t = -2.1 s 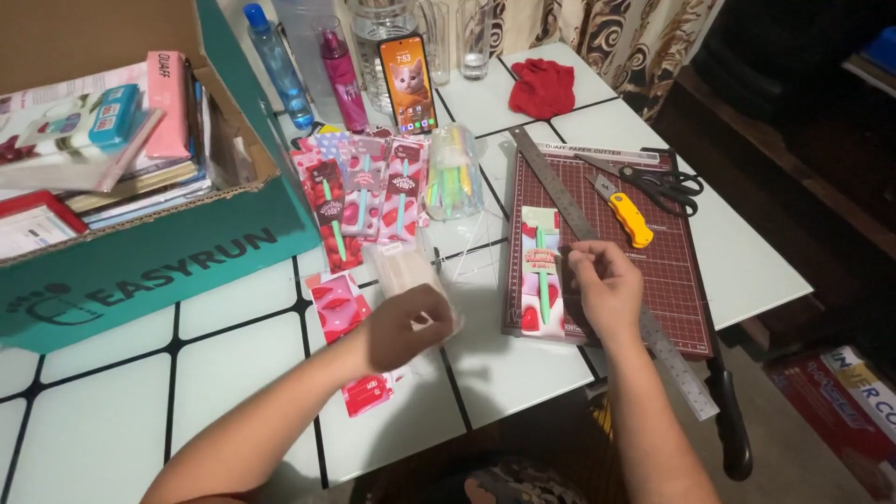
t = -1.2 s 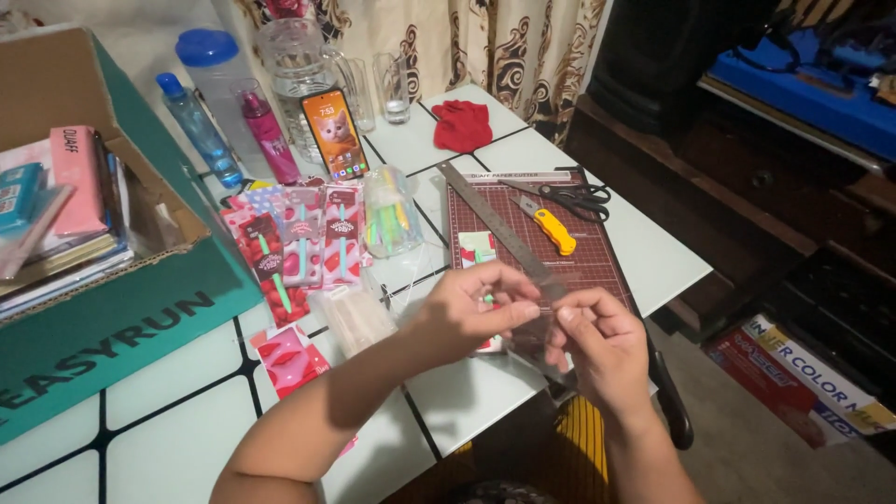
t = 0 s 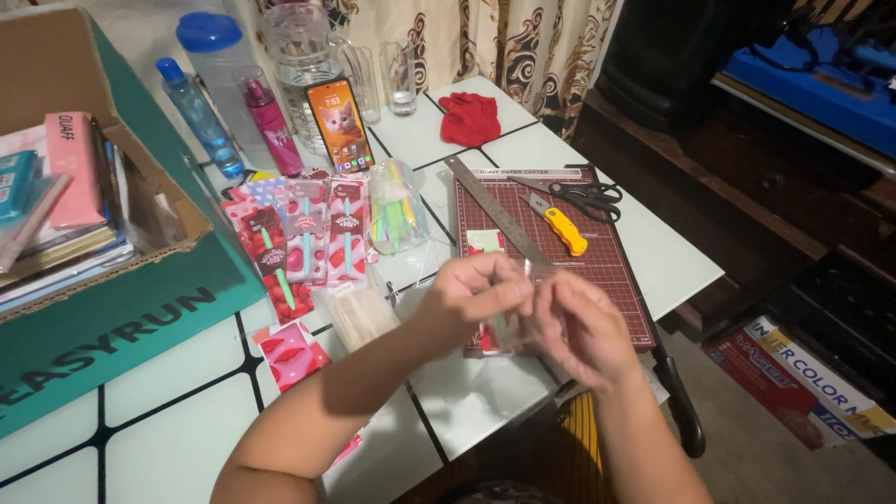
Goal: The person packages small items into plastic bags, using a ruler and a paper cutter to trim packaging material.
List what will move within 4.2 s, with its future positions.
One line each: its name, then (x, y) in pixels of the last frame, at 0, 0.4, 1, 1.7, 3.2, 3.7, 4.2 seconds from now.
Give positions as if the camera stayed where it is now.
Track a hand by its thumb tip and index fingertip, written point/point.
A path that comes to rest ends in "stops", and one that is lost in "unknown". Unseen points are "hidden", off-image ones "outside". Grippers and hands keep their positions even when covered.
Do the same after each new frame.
patterned card with green pen: (487, 252) (491, 300) (630, 214) (590, 244) (553, 258) (537, 253) (537, 272)
clear plastic bag: (521, 319) (505, 271) (520, 314) (512, 342) (550, 230) (537, 232) (534, 251)
left hand: (528, 285)/(524, 304) (503, 248)/(503, 244) (516, 269)/(529, 268) (536, 270)/(545, 263) (580, 104)/(580, 105) (568, 154)/(561, 133) (557, 171)/(556, 158)
right hand: (556, 282)/(539, 303) (477, 292)/(501, 264) (626, 209)/(616, 209) (596, 232)/(579, 223) (604, 160)/(600, 149) (579, 155)/(582, 147) (577, 180)/(584, 163)

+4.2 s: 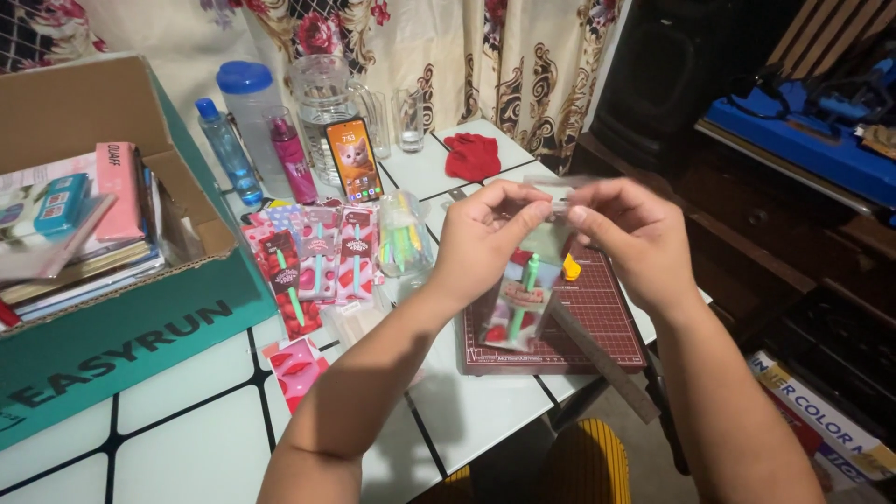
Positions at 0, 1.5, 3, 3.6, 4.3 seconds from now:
patterned card with green pen: (524, 287) (550, 365) (557, 361) (548, 372) (543, 366)
clear plastic bag: (526, 276) (550, 360) (557, 358) (548, 368) (546, 360)
left hand: (546, 204)/(545, 193) (574, 284)/(580, 264) (575, 304)/(575, 294) (575, 306)/(571, 290) (430, 202)/(427, 207)
right hand: (564, 212)/(570, 198) (579, 288)/(569, 282) (580, 325)/(565, 305) (570, 316)/(559, 324) (596, 304)/(580, 302)

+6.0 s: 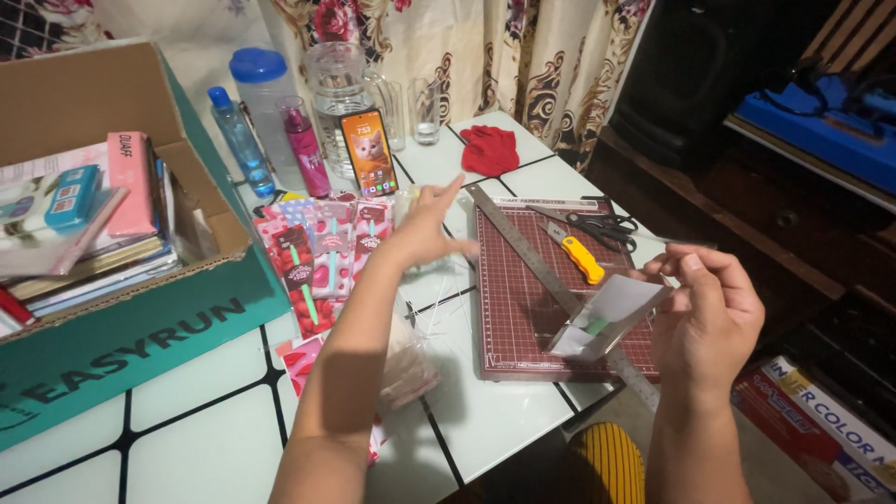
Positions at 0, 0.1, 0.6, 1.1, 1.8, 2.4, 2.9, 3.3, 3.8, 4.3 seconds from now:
patterned card with green pen: (608, 318) (608, 320) (611, 317) (606, 315) (593, 302) (549, 332) (580, 300) (556, 311) (571, 282) (541, 274)
clear plastic bag: (613, 311) (615, 313) (618, 310) (613, 309) (599, 296) (554, 327) (582, 292) (560, 302) (574, 275) (543, 266)
thin adhesive backing strip: (459, 231) (461, 218) (464, 198) hidden hidden hidden hidden hidden hidden hidden
left hand: (481, 250)/(461, 174) (448, 206)/(455, 194) (447, 199)/(456, 199) (458, 269)/(442, 248) (591, 332)/(563, 245) (580, 304)/(617, 260) (589, 269)/(581, 238) (573, 248)/(576, 237) (569, 241)/(575, 224) (543, 210)/(546, 208)
right hand: (689, 259)/(678, 256) (692, 259)/(680, 255) (692, 258)/(680, 251) (686, 259)/(675, 250) (669, 240)/(658, 230) (649, 269)/(605, 249) (628, 255)/(621, 256) (609, 251)/(608, 243) (595, 233)/(596, 228) (577, 214)/(576, 212)

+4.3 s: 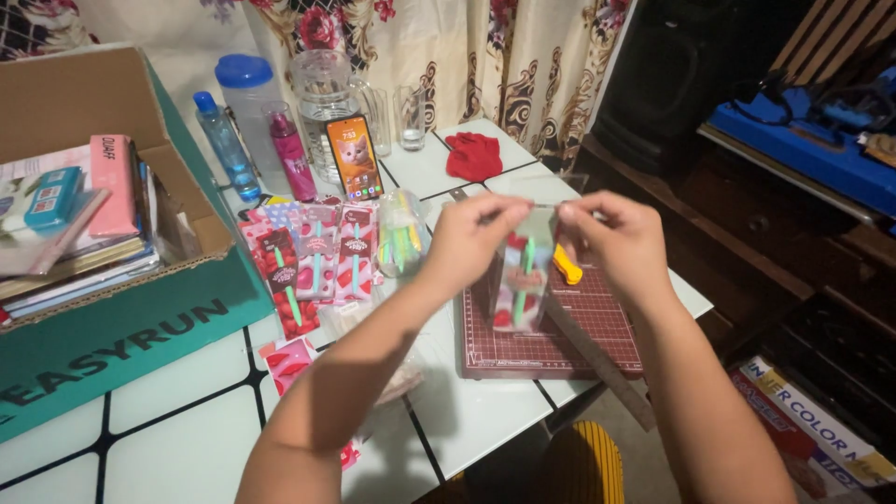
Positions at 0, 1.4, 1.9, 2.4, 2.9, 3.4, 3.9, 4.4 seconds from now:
patterned card with green pen: (525, 273) (498, 311) (495, 314) (495, 314) (498, 313) (501, 313) (506, 307) (505, 315)
clear plastic bag: (526, 266) (498, 315) (495, 318) (495, 318) (498, 316) (501, 316) (506, 310) (505, 318)
left hand: (526, 210)/(529, 208) (492, 376)/(482, 385) (489, 377)/(478, 384) (479, 380)/(477, 385) (472, 407)/(482, 390) (489, 405)/(496, 393) (464, 399)/(505, 363) (506, 412)/(486, 390)
right hand: (560, 214)/(559, 212) (524, 372)/(528, 374) (521, 377)/(528, 379) (524, 380)/(521, 384) (536, 393)/(514, 375) (521, 412)/(516, 384) (530, 414)/(512, 363) (521, 413)/(536, 356)

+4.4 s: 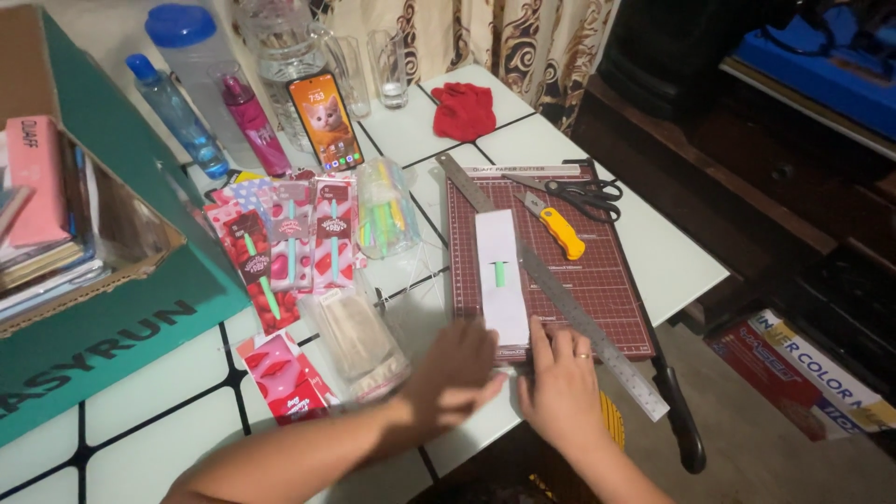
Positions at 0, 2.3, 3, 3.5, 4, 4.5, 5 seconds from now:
patterned card with green pen: (501, 277) (249, 195) (256, 214) stops
clear plastic bag: (501, 280) (249, 195) (256, 214) stops
red and pink printed card: (291, 395) (291, 395) (260, 393) (197, 379) (167, 382) (461, 251) (482, 275)
steel ruler: (542, 277) (542, 277) (542, 277) (542, 277) (542, 277) (542, 277) (535, 257)
left hand: (506, 376)/(485, 354) (269, 187)/(253, 165) (257, 345)/(245, 327) (204, 308)/(212, 309) (210, 284)/(223, 295) (407, 231)/(401, 195) (448, 281)/(450, 265)
right hand: (521, 375)/(536, 318) (734, 406)/(690, 317) (499, 321)/(492, 304) (491, 319)/(482, 308) (490, 314)/(481, 305) (546, 282)/(572, 248) (591, 352)/(593, 315)

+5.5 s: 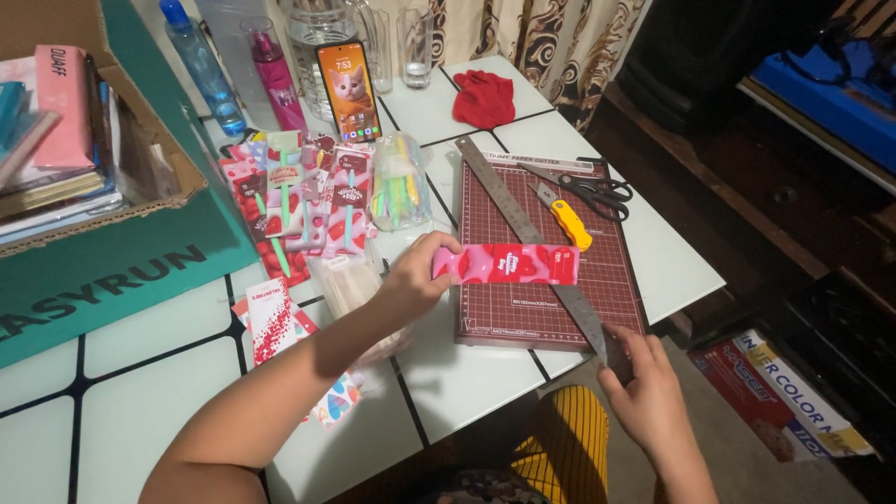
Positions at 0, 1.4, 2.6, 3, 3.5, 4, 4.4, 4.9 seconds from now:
steel ruler: (550, 266) (529, 348) (525, 351) (523, 350) (525, 350) (533, 350) (535, 343) (533, 336)
yellow utility knife: (566, 218) (566, 218) (566, 218) (566, 218) (566, 218) (566, 218) (554, 209) (571, 245)
left hand: (454, 273)/(456, 257) (494, 283)/(479, 272) (504, 286)/(492, 258) (499, 286)/(493, 259) (500, 285)/(494, 258) (504, 285)/(494, 260) (515, 284)/(498, 253) (514, 287)/(499, 255)
right hand: (606, 373)/(608, 328) outside/(580, 430) outside/(578, 447) outside/(577, 447) outside/(573, 447) (606, 466)/(612, 411) (555, 225)/(572, 214) (559, 268)/(561, 236)

